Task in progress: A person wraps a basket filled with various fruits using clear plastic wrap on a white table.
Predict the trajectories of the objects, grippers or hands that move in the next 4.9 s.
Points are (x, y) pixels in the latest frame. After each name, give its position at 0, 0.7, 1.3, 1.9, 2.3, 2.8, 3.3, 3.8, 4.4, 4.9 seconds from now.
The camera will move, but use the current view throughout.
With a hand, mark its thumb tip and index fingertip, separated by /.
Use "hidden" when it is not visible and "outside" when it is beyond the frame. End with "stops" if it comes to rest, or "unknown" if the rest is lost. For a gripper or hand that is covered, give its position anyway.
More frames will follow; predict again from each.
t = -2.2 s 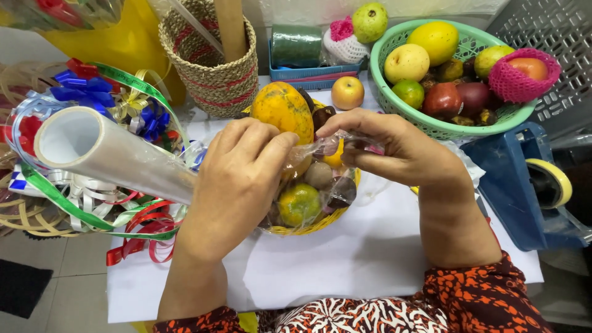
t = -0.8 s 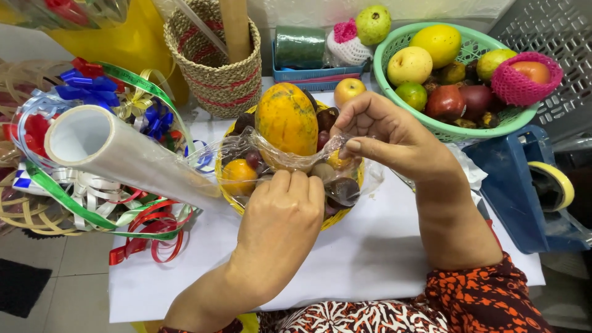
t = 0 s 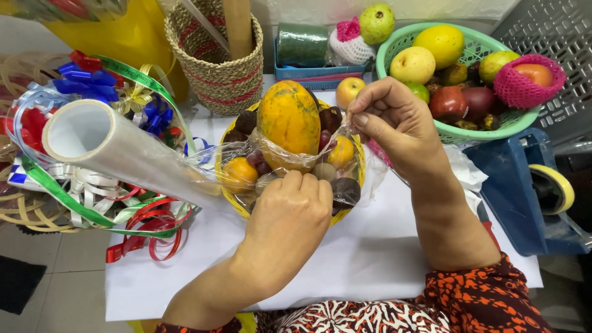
clear plastic wrap sheet: (291, 162) (293, 159) (294, 154) (307, 177) (304, 177) (297, 172) (296, 171) (295, 169) stops
left hand: (310, 201)/(314, 206) (310, 205)/(316, 210) (281, 177)/(282, 198) (304, 191)/(279, 201) (282, 174)/(272, 162) (238, 149)/(248, 128) (236, 143)/(243, 149) (231, 142)/(242, 146) (245, 135)/(247, 142) (247, 141)/(253, 130)
right hand: (355, 119)/(359, 109) (344, 138)/(331, 126) (358, 151)/(344, 114) (375, 178)/(347, 155) (363, 163)/(341, 149) (369, 157)/(359, 146) (354, 173)/(342, 146) (355, 151)/(346, 144) (340, 149)/(337, 145) (334, 155)/(333, 138)

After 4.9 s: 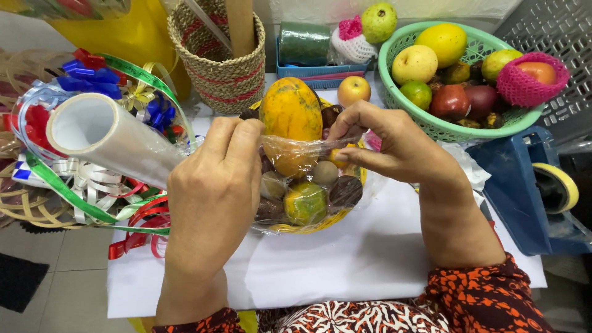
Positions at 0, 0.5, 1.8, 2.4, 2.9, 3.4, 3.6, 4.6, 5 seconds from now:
clear plastic wrap sheet: (296, 166) (293, 166) (300, 157) (287, 152) (306, 170) (302, 170) (298, 170) (289, 175) (292, 171)
left hand: (249, 142)/(256, 130) (260, 143)/(267, 132) (305, 174)/(288, 180) (326, 196)/(312, 196) (300, 153)/(306, 185) (296, 170)/(309, 182) (293, 171)/(310, 178) (283, 178)/(302, 180) (278, 180)/(289, 178)
right hand: (337, 156)/(336, 139) (330, 150)/(331, 142) (334, 144)/(341, 142) (333, 141)/(342, 140) (324, 177)/(328, 174) (328, 146)/(325, 151) (329, 156)/(333, 166) (331, 170)/(323, 163) (368, 233)/(325, 166)

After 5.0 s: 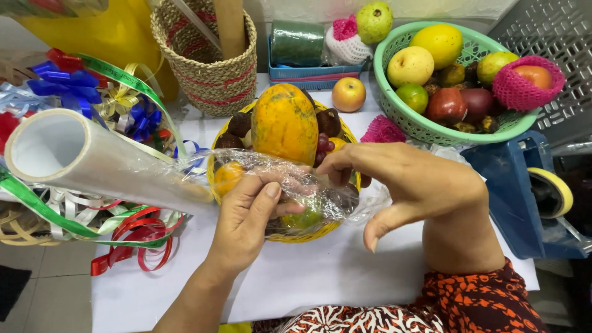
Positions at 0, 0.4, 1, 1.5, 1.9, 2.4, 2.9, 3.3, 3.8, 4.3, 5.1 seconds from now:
clear plastic wrap sheet: (289, 181) (282, 174) (277, 187) (277, 190) (284, 191) (285, 186) (284, 180) (284, 177) (284, 172) (272, 175) (261, 161)
roll of clear plastic wrap: (104, 164) (105, 163) (88, 158) (88, 154) (88, 152) (88, 152) (82, 151) (87, 154) (87, 153) (88, 153) (104, 167)
left hand: (273, 189)/(285, 187) (309, 223)/(324, 189) (171, 181)/(179, 155) (165, 170)/(171, 140) (166, 168)/(186, 148) (185, 154)/(189, 168) (178, 156)/(190, 143) (212, 143)/(222, 123) (201, 146)/(216, 150) (218, 145)/(226, 143) (308, 184)/(275, 203)
right hand: (370, 249)/(324, 176) (337, 189)/(316, 155) (350, 153)/(342, 151) (358, 168)/(355, 164) (360, 176)/(355, 172) (353, 169)/(353, 167) (360, 156)/(355, 155) (362, 149)/(354, 148) (351, 149)/(345, 133) (308, 161)/(308, 128) (294, 137)/(295, 139)

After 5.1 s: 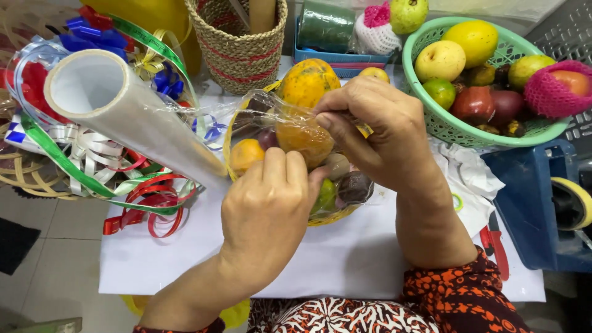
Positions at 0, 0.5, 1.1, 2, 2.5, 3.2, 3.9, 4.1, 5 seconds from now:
clear plastic wrap sheet: (282, 134) (279, 135) (277, 137) (278, 137) (278, 159) (285, 164) stops
left hand: (324, 164)/(290, 179) (309, 156)/(300, 180) (317, 154)/(308, 177) (306, 169)/(306, 151) (294, 174)/(308, 157) (290, 169)/(291, 151) (297, 172)/(297, 149) (297, 173)/(297, 149) (275, 181)/(294, 149)
right hand: (321, 110)/(321, 113) (322, 119)/(323, 123) (322, 117)/(323, 122) (330, 116)/(332, 116) (322, 204)/(301, 186) (321, 153)/(321, 150) (311, 163)/(310, 158) (307, 162)/(311, 161) (317, 161)/(325, 157)

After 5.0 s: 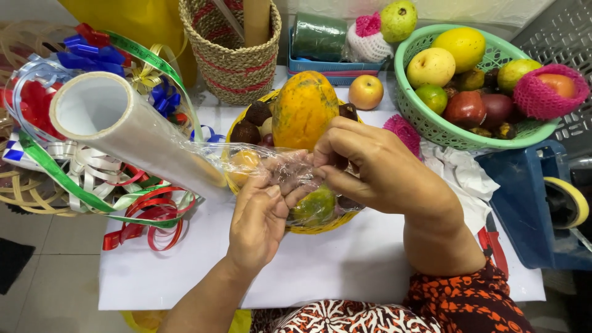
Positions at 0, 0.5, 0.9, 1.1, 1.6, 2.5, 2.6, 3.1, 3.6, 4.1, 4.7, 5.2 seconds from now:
clear plastic wrap sheet: (285, 171) (277, 173) (278, 175) (279, 174) (280, 176) (281, 164) (280, 165) (284, 176) (284, 173) (276, 179) (296, 166) (308, 164)
left hand: (277, 190)/(294, 158) (303, 189)/(304, 179) (302, 190)/(300, 192) (294, 190)/(297, 182) (302, 183)/(294, 192) (324, 188)/(299, 176) (316, 193)/(302, 177) (304, 195)/(292, 198) (295, 187)/(291, 194) (308, 221)/(308, 180) (267, 162)/(285, 154) (268, 173)/(285, 173)
right hand: (318, 168)/(325, 165) (312, 181)/(316, 178) (321, 179)/(324, 184) (323, 175)/(325, 179) (319, 175)/(312, 165) (318, 162)/(322, 153) (321, 167)/(315, 156) (314, 173)/(314, 167) (317, 169)/(317, 166) (316, 179)/(312, 174) (359, 147)/(350, 135) (368, 182)/(359, 153)

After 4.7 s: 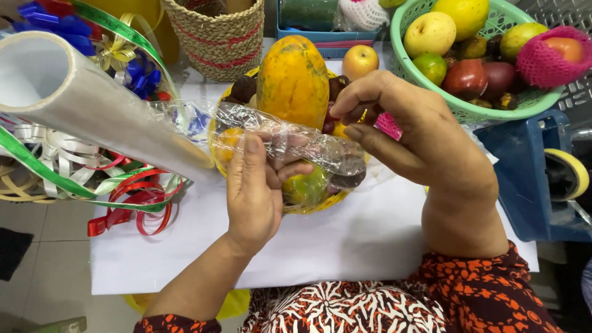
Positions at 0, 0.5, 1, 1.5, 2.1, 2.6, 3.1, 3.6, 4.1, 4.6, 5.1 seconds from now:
clear plastic wrap sheet: (282, 146) (296, 144) (351, 146) (353, 129) (361, 128) (374, 134) (397, 142) (394, 139) (388, 136) (363, 144) (369, 133)
roll of clear plastic wrap: (94, 109) (101, 112) (114, 118) (110, 116) (119, 119) stops
left hand: (252, 143)/(272, 134) (254, 154)/(272, 154) (365, 173)/(347, 132) (337, 109)/(328, 119) (339, 108)/(338, 111) (362, 110)/(360, 79) (393, 128)/(385, 111) (382, 119)/(379, 108) (383, 118)/(369, 118) (355, 107)/(348, 104) (355, 121)/(375, 96)
right hand: (349, 123)/(338, 110) (360, 161)/(350, 130) (392, 121)/(376, 126) (382, 117)/(375, 110) (397, 97)/(388, 101) (413, 92)/(398, 107) (427, 110)/(387, 137) (381, 158)/(375, 132) (374, 133)/(373, 136) (380, 139)/(368, 141) (396, 117)/(376, 128)

